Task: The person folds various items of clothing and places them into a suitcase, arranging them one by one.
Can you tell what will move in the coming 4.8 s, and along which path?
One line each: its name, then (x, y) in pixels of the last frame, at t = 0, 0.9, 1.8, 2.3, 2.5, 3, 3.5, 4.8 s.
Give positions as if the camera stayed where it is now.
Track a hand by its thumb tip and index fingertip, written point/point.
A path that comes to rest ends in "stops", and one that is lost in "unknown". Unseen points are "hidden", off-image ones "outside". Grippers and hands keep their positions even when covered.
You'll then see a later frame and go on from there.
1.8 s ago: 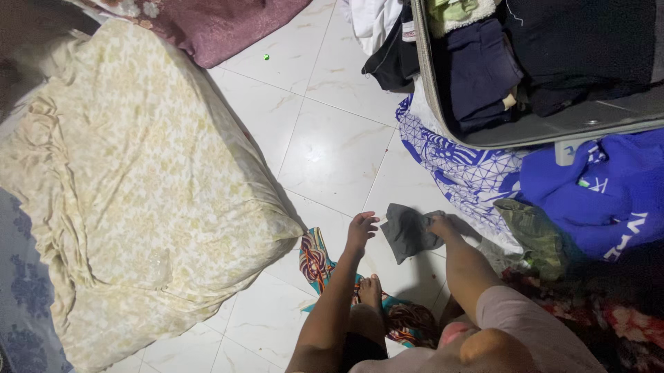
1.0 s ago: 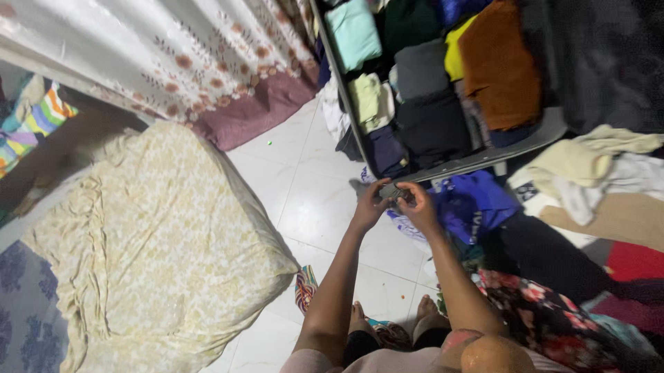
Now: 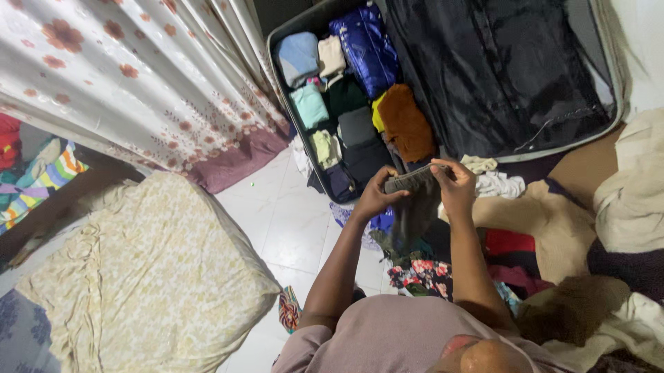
dark gray underwear: (414, 202) (414, 136) (460, 108) (448, 141) (445, 159) (438, 148) (461, 119) (406, 129)
left hand: (407, 195)/(398, 179) (375, 121)/(370, 124) (416, 122)/(421, 112) (415, 129)/(420, 111) (420, 136)/(426, 117) (407, 133)/(399, 113) (447, 158)/(420, 122) (423, 147)/(406, 118)
right hand: (431, 167)/(434, 162) (465, 119)/(469, 112) (424, 137)/(428, 116) (433, 136)/(471, 96) (439, 161)/(433, 136) (440, 135)/(437, 141) (465, 122)/(446, 116) (416, 140)/(411, 133)

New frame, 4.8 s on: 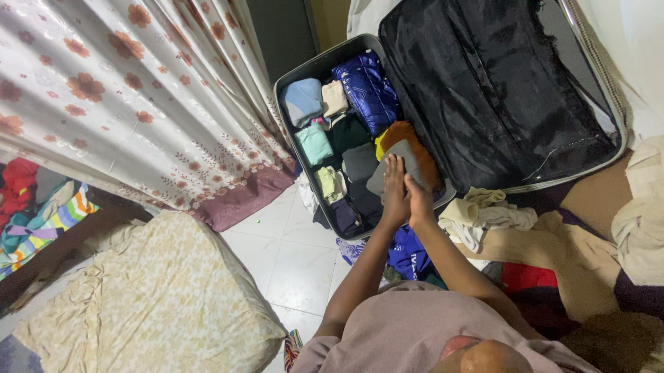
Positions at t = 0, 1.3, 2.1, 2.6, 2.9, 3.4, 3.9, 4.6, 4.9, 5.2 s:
dark gray underwear: (394, 168) (379, 172) (336, 171) (321, 175) (319, 175) (326, 178) stops
left hand: (415, 182)/(398, 156) (379, 178)/(375, 176) (337, 174)/(333, 169) (320, 176)/(307, 174) (324, 186)/(316, 167) (334, 194)/(323, 178) (352, 227)/(354, 227) (360, 259)/(360, 258) (362, 272)/(366, 274) (354, 288)/(358, 289)
right hand: (408, 176)/(404, 169) (391, 184)/(397, 172) (364, 184)/(372, 174) (370, 186)/(372, 183) (373, 189)/(371, 188) (373, 181)/(372, 182) (381, 150)/(380, 154) (506, 327)/(498, 313) (653, 286)/outside outside

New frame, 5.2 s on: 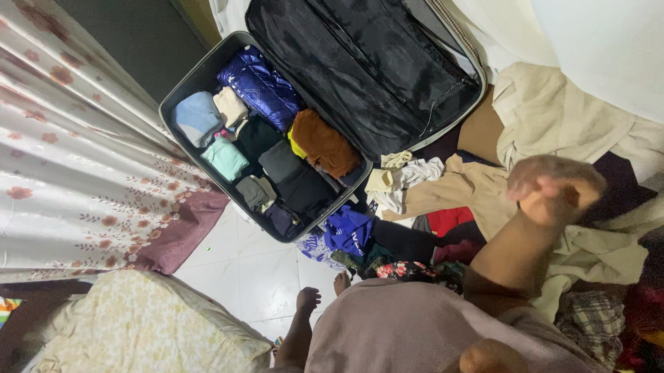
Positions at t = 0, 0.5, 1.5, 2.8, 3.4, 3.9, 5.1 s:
white garment with green NY logo: (418, 173) (418, 173) (393, 170) (329, 158) (332, 157) (326, 167) (326, 173)
left hand: (318, 289)/(323, 288) (307, 282)/(311, 280) (317, 229)/(320, 225) (310, 164)/(328, 149) (283, 150)/(285, 137) (270, 170)/(278, 171) (266, 180)/(259, 170)
right hand: (546, 193)/(539, 186) (404, 149)/(402, 145) (396, 148)/(396, 144) (343, 177)/(346, 157) (370, 121)/(351, 120) (352, 136)/(358, 136) (361, 148)/(358, 127)

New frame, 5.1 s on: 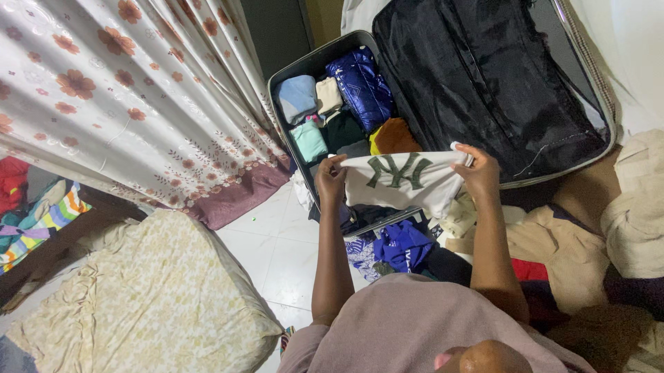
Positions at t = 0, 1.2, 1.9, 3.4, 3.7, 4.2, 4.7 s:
left hand: (346, 168)/(343, 157) (386, 178)/(367, 174) (391, 171)/(392, 158) (390, 172)/(394, 173) (386, 168)/(392, 170) (397, 172)/(400, 168) (400, 173)/(396, 167)
right hand: (449, 168)/(454, 148) (440, 160)/(439, 161) (395, 178)/(392, 175) (430, 186)/(436, 172) (429, 166)/(430, 164) (414, 175)/(409, 175) (405, 184)/(407, 170)

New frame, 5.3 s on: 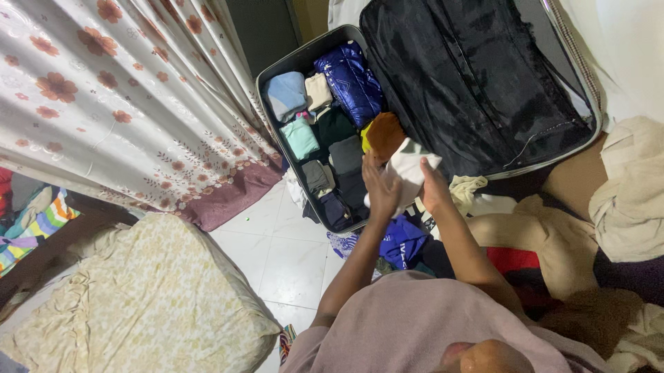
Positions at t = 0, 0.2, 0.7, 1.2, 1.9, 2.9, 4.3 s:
white garment with green NY logo: (408, 171) (413, 162) (411, 174) (442, 181) (401, 174) (329, 206) (329, 204)
left hand: (397, 178)/(372, 153) (419, 187)/(382, 164) (398, 177)/(401, 168) (446, 199)/(442, 186) (400, 177)/(400, 177) (315, 245)/(316, 242) (337, 221)/(339, 222)
right hand: (425, 159)/(420, 163) (428, 158)/(419, 151) (430, 178)/(424, 169) (452, 187)/(446, 181) (410, 175)/(410, 172) (331, 202)/(333, 194) (367, 212)/(367, 201)

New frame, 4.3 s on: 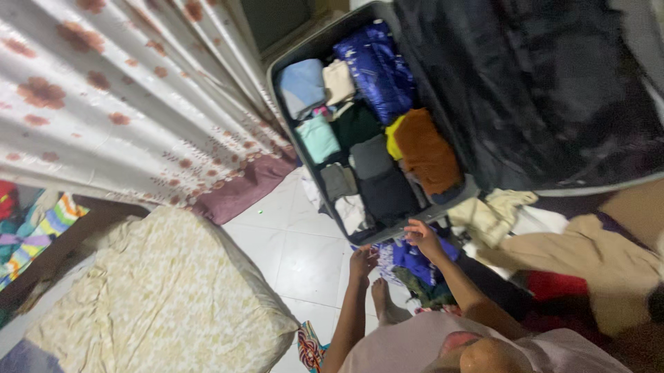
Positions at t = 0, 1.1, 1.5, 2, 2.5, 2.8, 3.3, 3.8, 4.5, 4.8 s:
small cream garment: (490, 214) (479, 210) (487, 209) (474, 221) (461, 210) (448, 205) (459, 198) (457, 180) (474, 216) (481, 200)
left hand: (369, 241)/(372, 242) (463, 259)/(471, 261) (452, 271)/(453, 267) (458, 224)/(457, 219) (478, 196)/(479, 197) (451, 194)/(456, 190) (437, 197)/(440, 202) (471, 203)/(476, 204) (468, 233)/(470, 210) (455, 233)/(473, 216)
right hand: (404, 231)/(402, 217) (503, 242)/(509, 219) (498, 245)/(501, 232) (520, 206)/(515, 201) (497, 225)/(511, 209) (499, 223)/(496, 212) (513, 203)/(509, 198) (481, 225)/(486, 204) (501, 203)/(525, 218) (523, 202)/(537, 214)

